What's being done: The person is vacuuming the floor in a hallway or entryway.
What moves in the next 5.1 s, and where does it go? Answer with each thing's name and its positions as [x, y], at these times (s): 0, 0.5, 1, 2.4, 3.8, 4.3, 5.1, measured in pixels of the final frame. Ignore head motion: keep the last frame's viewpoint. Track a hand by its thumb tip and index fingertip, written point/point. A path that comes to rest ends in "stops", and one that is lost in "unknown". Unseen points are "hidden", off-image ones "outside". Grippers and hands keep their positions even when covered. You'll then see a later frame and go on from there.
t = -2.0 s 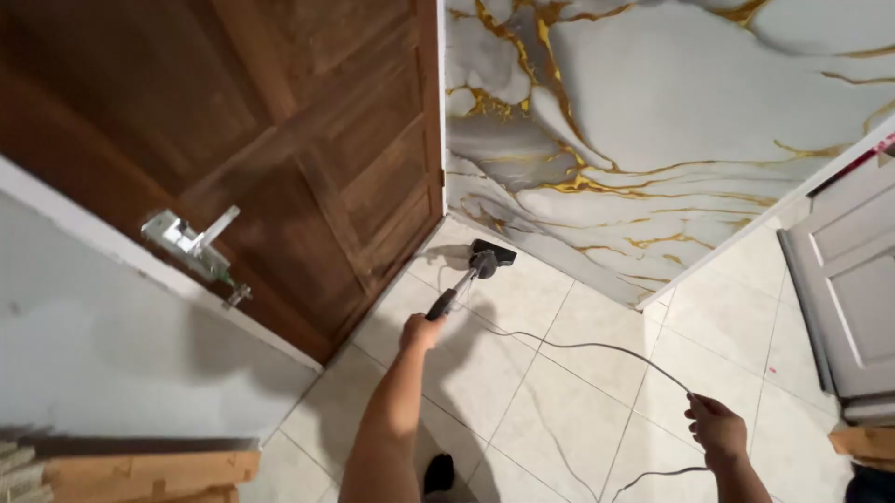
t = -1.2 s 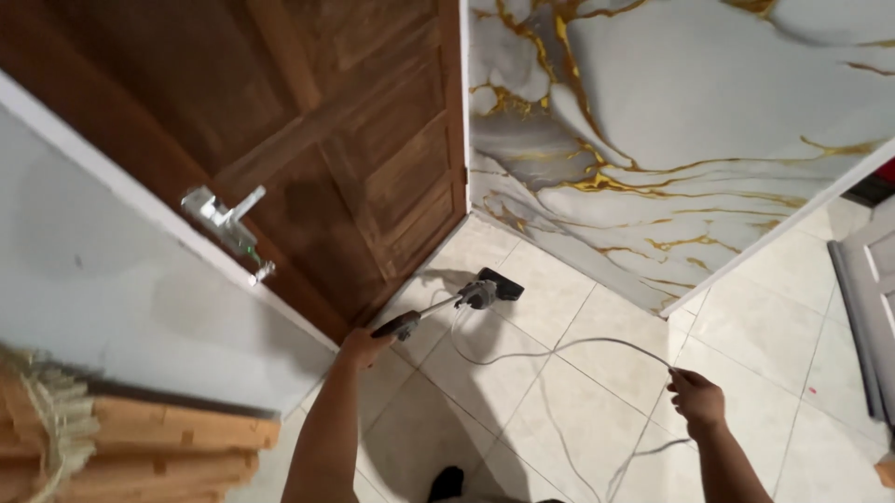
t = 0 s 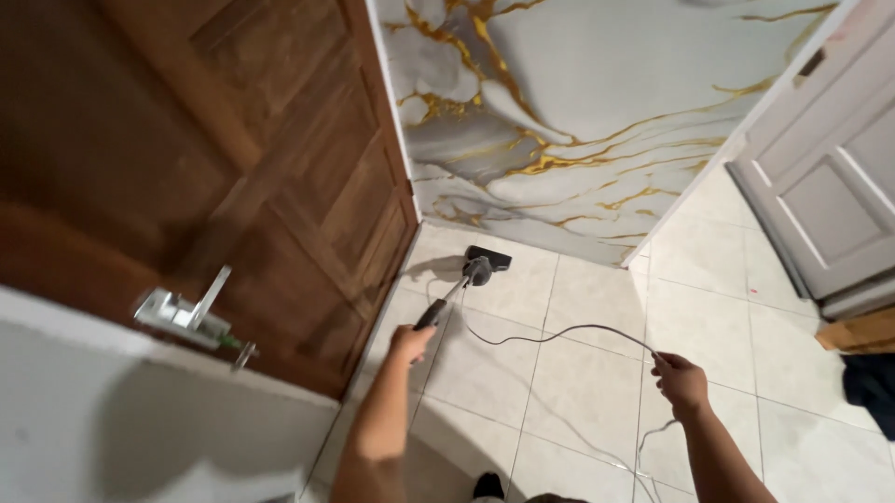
black and gray stick vacuum cleaner: [468, 278] [427, 350] [453, 301] [528, 334] [569, 291] [629, 286] [601, 403]
gray power cord: [594, 326] [575, 343] [594, 338] [636, 359] [665, 358] [744, 365] [725, 381]
left hand: [435, 328]/[425, 343] [332, 412]/[316, 431] [373, 346]/[360, 356] [495, 402]/[485, 417] [546, 328]/[534, 340] [631, 321]/[623, 345] [519, 462]/[507, 489]
right hand: [654, 358]/[652, 357] [631, 356]/[629, 356] [656, 361]/[655, 361] [696, 380]/[692, 380] [723, 396]/[718, 396] [824, 411]/[815, 406] [791, 400]/[783, 398]

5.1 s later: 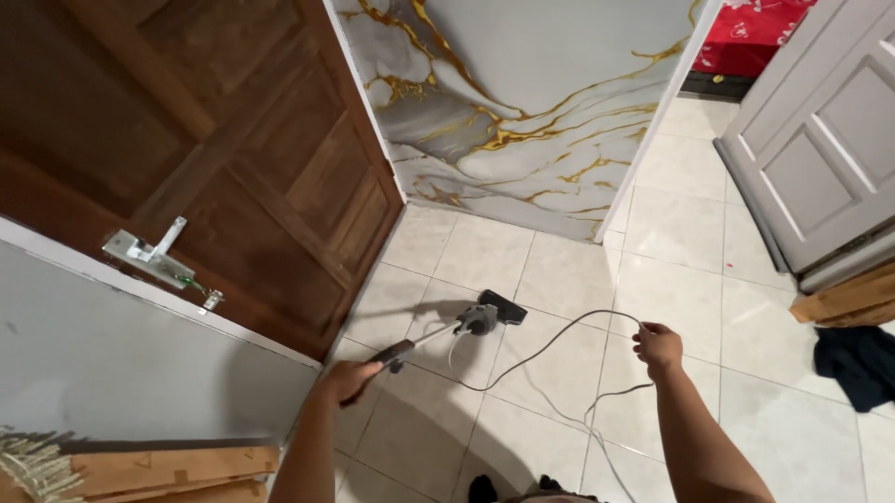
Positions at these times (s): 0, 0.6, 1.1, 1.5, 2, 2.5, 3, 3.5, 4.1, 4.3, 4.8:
black and gray stick vacuum cleaner: [460, 323] [497, 269] [560, 238] [589, 249] [531, 353] [493, 406] [579, 325] [657, 264] [640, 288] [603, 324] [539, 386]
gray power cord: [590, 313] [612, 310] [669, 301] [696, 291] [670, 360] [655, 408] [711, 343] [772, 307] [790, 339] [769, 368] [740, 423]
left hand: [377, 365]/[366, 387] [448, 299]/[438, 316] [552, 270]/[547, 289] [591, 300]/[586, 321] [475, 407]/[468, 427] [392, 447]/[383, 462] [508, 355]/[495, 371] [637, 309]/[626, 333] [608, 329]/[596, 350] [541, 363]/[529, 381] [430, 433]/[425, 445]
right hand: [640, 327]/[638, 327] [672, 344]/[671, 344] [735, 338]/[733, 339] [754, 319]/[751, 317] [739, 386]/[734, 385] [720, 439]/[715, 434] [781, 373]/[775, 371] [840, 341]/[832, 339] [862, 384]/[855, 382] [847, 411]/[840, 409] [818, 468]/[809, 462]

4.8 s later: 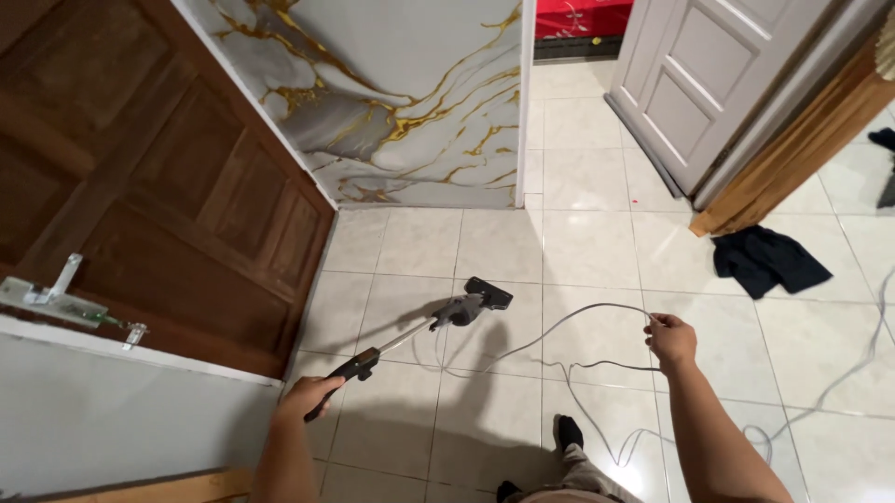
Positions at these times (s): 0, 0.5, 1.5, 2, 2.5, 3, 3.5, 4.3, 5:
black and gray stick vacuum cleaner: [435, 319] [461, 261] [528, 141] [577, 103] [621, 105] [619, 118] [635, 103] [662, 109] [694, 78]
gray power cord: [597, 305] [618, 264] [652, 164] [660, 146] [706, 145] [704, 155] [694, 159] [737, 156] [775, 151]
left hand: [341, 380]/[340, 393] [375, 301]/[365, 316] [464, 168]/[457, 178] [543, 134]/[532, 148] [589, 136]/[578, 151] [563, 141]/[555, 151] [595, 133]/[584, 147] [628, 151]/[622, 169] [667, 106]/[664, 121]
right hand: [652, 320]/[648, 319] [668, 283]/[664, 283] [696, 191]/[693, 193] [699, 179]/[698, 181] [750, 179]/[747, 181] [742, 181]/[738, 183] [728, 190]/[726, 194] [780, 188]/[776, 191] [829, 187]/[823, 190]

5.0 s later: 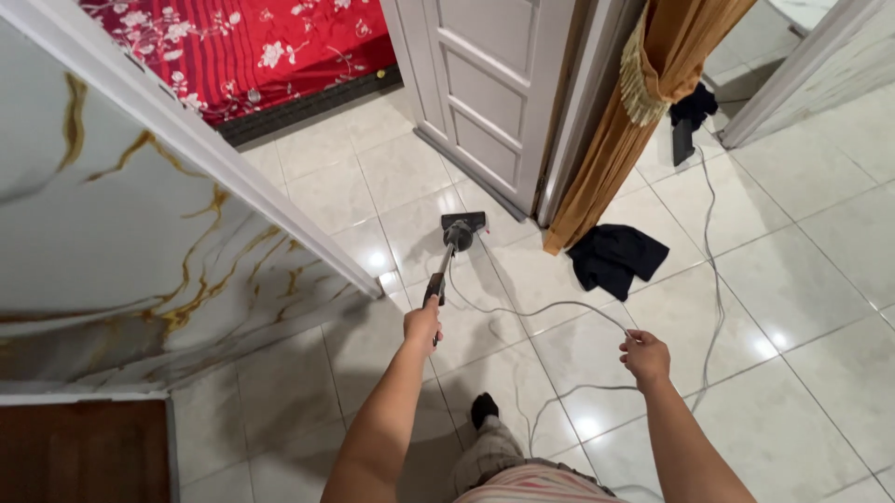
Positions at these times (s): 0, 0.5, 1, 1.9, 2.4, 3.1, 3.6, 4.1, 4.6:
black and gray stick vacuum cleaner: [452, 247] [453, 237] [451, 265] [418, 306] [411, 309] [424, 263] [464, 260] [493, 256] [557, 249]
gray power cord: [566, 303] [549, 271] [551, 329] [462, 331] [462, 331] [490, 303] [520, 299] [556, 290] [594, 267]
left hand: [436, 292]/[439, 313] [435, 291]/[437, 316] [429, 352]/[431, 372] [385, 375]/[367, 369] [380, 377]/[359, 372] [355, 331]/[348, 325] [407, 343]/[394, 344] [456, 352]/[441, 356] [602, 340]/[598, 352]
right hand: [629, 338]/[625, 334] [599, 293]/[598, 292] [533, 275]/[545, 289] [450, 279]/[449, 257] [445, 273]/[444, 260] [520, 300]/[530, 297] [552, 304]/[556, 299] [594, 300]/[596, 297] [621, 274]/[618, 273]

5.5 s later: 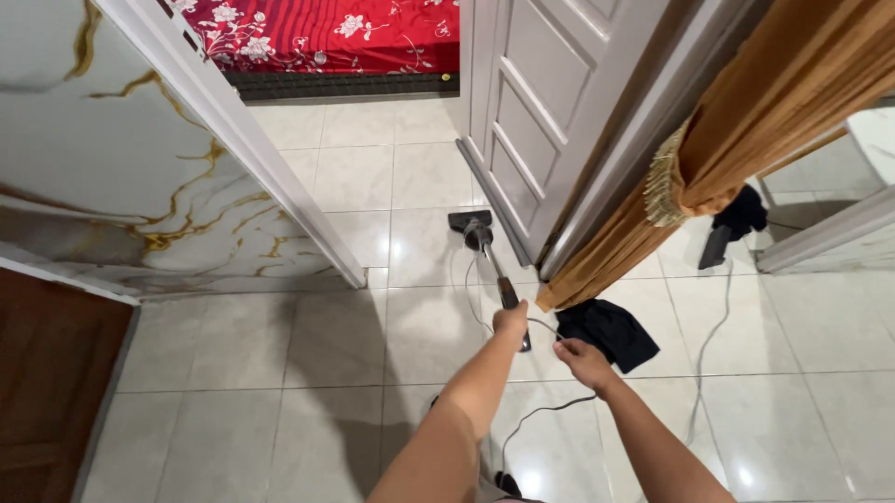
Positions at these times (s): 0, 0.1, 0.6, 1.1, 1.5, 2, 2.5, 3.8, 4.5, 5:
black and gray stick vacuum cleaner: [487, 250] [478, 236] [486, 225] [511, 229] [489, 207] [455, 184] [449, 188] [308, 329] [228, 497] outside
gray power cord: [543, 324] [531, 305] [487, 267] [543, 341] [495, 266] [429, 238] [459, 229] hidden outside outside
left hand: [526, 300]/[525, 318] [509, 279]/[507, 297] [523, 266]/[539, 274] [526, 268]/[565, 275] [514, 282]/[518, 302] [447, 260]/[450, 269] [474, 243]/[481, 254] [271, 401]/[259, 419] outside outside
right hand: [555, 344]/[559, 346] [548, 332]/[552, 334] [530, 265]/[531, 279] [550, 287]/[550, 292] [520, 265]/[525, 268] [502, 231]/[506, 234] [523, 222]/[525, 224] [382, 362]/[389, 363] [290, 502]/[300, 492] outside

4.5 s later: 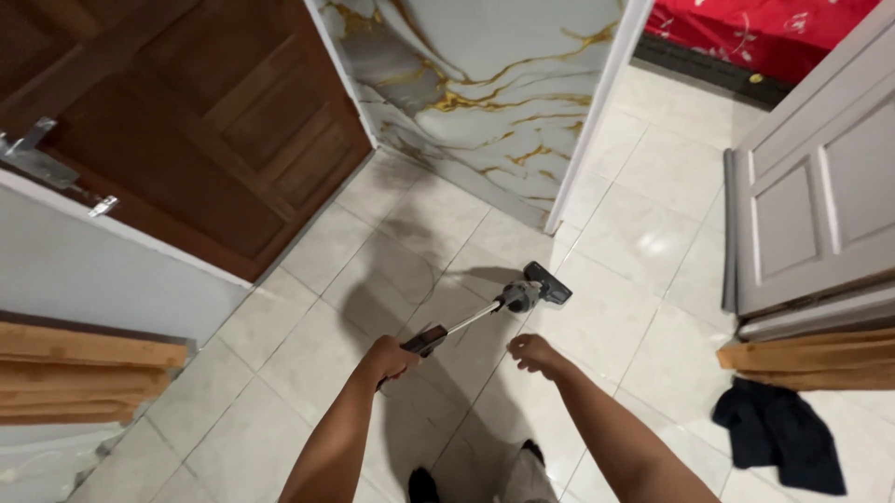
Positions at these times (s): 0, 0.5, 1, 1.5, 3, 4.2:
black and gray stick vacuum cleaner: [494, 307] [393, 354] [447, 287] [458, 269] [435, 232] [438, 242]
gray power cord: [449, 306] [362, 338] [416, 284] [428, 269] [350, 242] [387, 222]
left hand: [419, 364]/[407, 367] [321, 431]/[310, 438] [401, 354]/[393, 358] [418, 335]/[408, 341] [352, 257]/[353, 280] [374, 252]/[365, 252]
right hand: [510, 346]/[511, 346] [415, 402]/[423, 402] [467, 363]/[471, 368] [467, 330]/[479, 325] [469, 282]/[483, 266] [484, 242]/[495, 226]

